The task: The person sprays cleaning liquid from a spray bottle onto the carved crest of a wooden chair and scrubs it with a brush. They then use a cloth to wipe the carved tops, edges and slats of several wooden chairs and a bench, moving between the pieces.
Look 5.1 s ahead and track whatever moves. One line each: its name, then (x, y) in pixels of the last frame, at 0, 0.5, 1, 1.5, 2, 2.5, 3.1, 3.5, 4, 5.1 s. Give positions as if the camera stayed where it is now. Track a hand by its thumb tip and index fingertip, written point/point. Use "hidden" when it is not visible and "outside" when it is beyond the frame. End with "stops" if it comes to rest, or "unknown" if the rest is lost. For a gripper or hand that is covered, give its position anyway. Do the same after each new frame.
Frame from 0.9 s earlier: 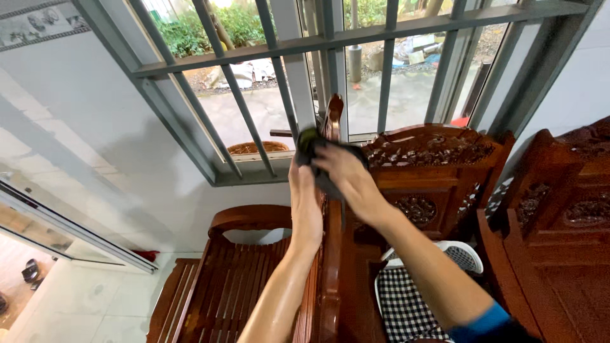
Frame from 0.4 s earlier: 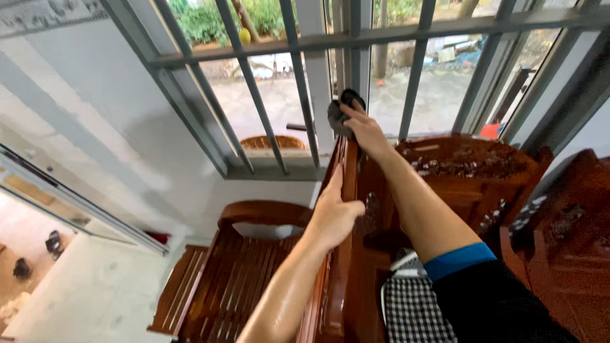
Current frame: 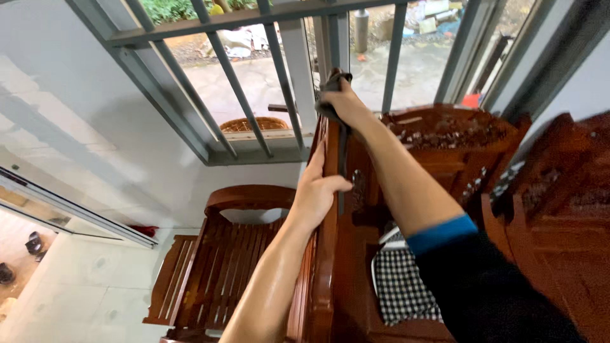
dark grey cloth: (333, 99) (346, 194) (368, 220) (369, 244) (438, 204) (387, 136) (361, 128) (361, 136) (300, 133) (276, 91)
slatted wooden rocking chair: (259, 252) (286, 307) (279, 304) (290, 295) (315, 284) (324, 281) (336, 282) (315, 271) (318, 244) (307, 230)
left hand: (345, 181)/(331, 134) (316, 173)/(317, 153) (336, 272)/(329, 236) (339, 280)/(337, 247) (400, 287)/(390, 255) (402, 186)/(372, 168) (406, 171)/(356, 147) (393, 159)/(338, 138) (323, 188)/(295, 179) (294, 195)/(269, 192)
right hand: (320, 98)/(321, 86) (340, 196)/(332, 205) (348, 212)/(355, 218) (354, 273)/(383, 259) (418, 219)/(456, 209) (378, 160)/(392, 124) (350, 137)/(364, 111) (351, 161)/(354, 137) (313, 148)/(298, 124) (278, 99)/(280, 87)

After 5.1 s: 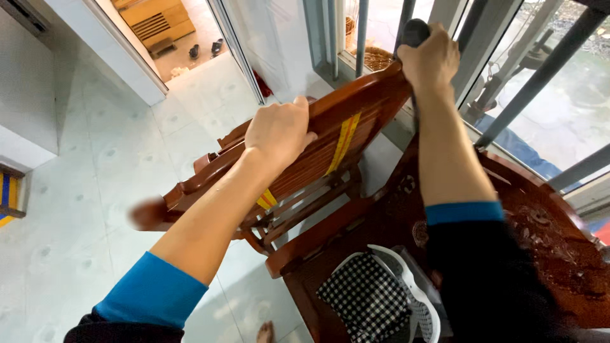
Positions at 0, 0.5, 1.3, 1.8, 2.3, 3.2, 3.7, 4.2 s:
dark grey cloth: (414, 38) (427, 49) (354, 91) (223, 145) (161, 159) (220, 217) (163, 152) (236, 189)
slatted wooden rocking chair: (295, 171) (301, 171) (283, 178) (232, 184) (248, 174) (203, 163) (157, 178) (193, 183)
left hand: (313, 139)/(295, 117) (318, 144)/(301, 123) (314, 146)/(296, 113) (143, 166)/(197, 172) (156, 167)/(196, 166) (177, 173)/(205, 173) (161, 154)/(207, 138) (234, 141)/(243, 135)
right hand: (407, 49)/(423, 37) (418, 47)/(439, 44) (343, 74)/(362, 57) (226, 152)/(225, 119) (157, 161)/(169, 155) (141, 190)/(157, 191) (157, 147)/(172, 133) (201, 151)/(218, 126)

